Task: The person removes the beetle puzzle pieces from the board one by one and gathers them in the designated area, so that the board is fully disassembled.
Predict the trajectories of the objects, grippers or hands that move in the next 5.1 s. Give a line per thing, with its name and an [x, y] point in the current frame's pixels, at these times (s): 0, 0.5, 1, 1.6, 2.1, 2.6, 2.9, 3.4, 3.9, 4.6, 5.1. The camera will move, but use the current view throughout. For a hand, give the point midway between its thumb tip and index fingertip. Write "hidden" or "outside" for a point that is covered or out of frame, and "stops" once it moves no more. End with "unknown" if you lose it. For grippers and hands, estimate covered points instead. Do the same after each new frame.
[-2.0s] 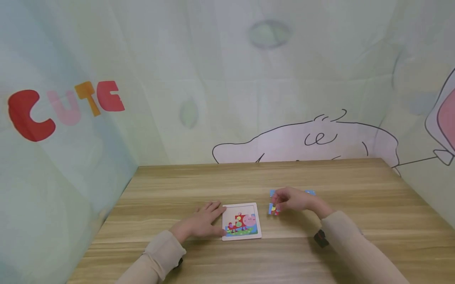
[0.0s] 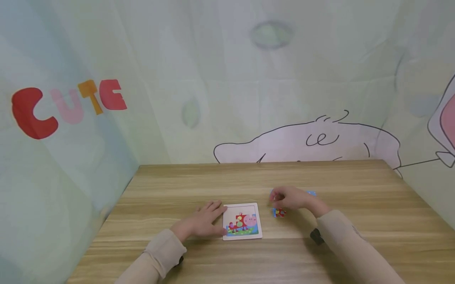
right hand: [263, 202] [244, 203] [233, 211] [232, 218] [233, 220] [232, 221] [233, 221] [233, 220] [233, 220] [233, 217] [233, 214]

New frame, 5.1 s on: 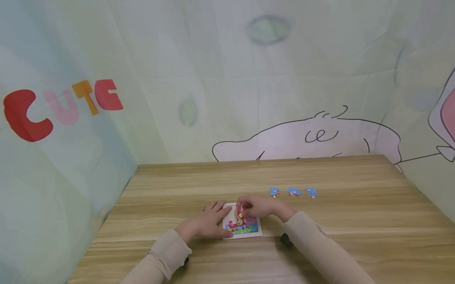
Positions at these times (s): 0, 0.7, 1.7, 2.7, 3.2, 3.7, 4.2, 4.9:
red ladybug puzzle piece: [241, 216] [250, 212] [294, 205] [298, 210] stops
right hand: [232, 213] [242, 205] [284, 200] [285, 204] [282, 199] [268, 196] [254, 199] [239, 213]

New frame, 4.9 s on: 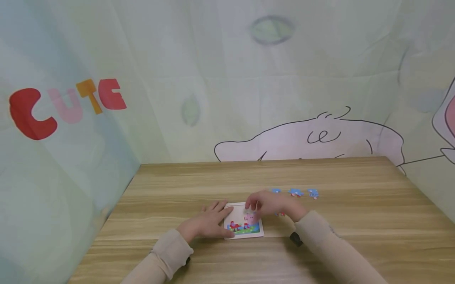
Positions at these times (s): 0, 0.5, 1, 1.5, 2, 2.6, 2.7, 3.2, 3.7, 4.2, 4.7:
pink puzzle piece: [250, 218] [250, 218] [249, 218] [249, 218] [249, 218] [249, 217] [249, 217] [252, 215] [254, 212] [270, 208] [289, 205]
right hand: [241, 213] [238, 216] [238, 217] [239, 218] [239, 218] [239, 218] [239, 217] [241, 216] [243, 208] [259, 204] [279, 201]

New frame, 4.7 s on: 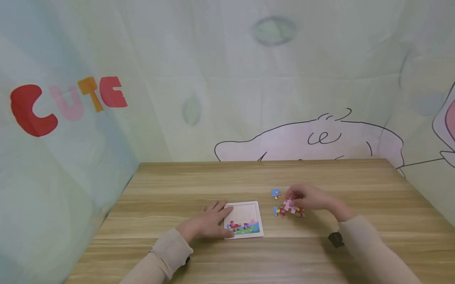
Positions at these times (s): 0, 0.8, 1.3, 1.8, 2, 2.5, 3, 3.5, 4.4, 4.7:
pink puzzle piece: [289, 206] [312, 208] [318, 210] stops
right hand: [279, 202] [299, 204] [304, 206] [304, 208] [304, 207] [304, 207] [304, 204] [287, 199] [248, 208] [238, 213]

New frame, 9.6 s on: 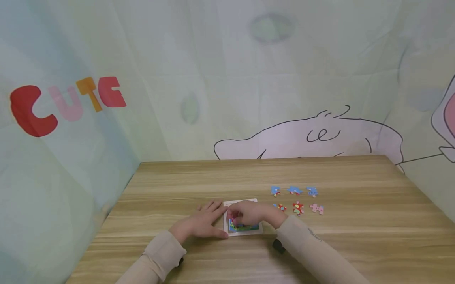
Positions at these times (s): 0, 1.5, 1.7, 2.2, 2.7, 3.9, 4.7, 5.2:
blue, green and red corner puzzle piece: [234, 222] [272, 223] [278, 226] [282, 228] stops
right hand: [224, 220] [262, 215] [267, 219] [270, 223] [269, 223] [251, 214] [233, 222] [233, 225]

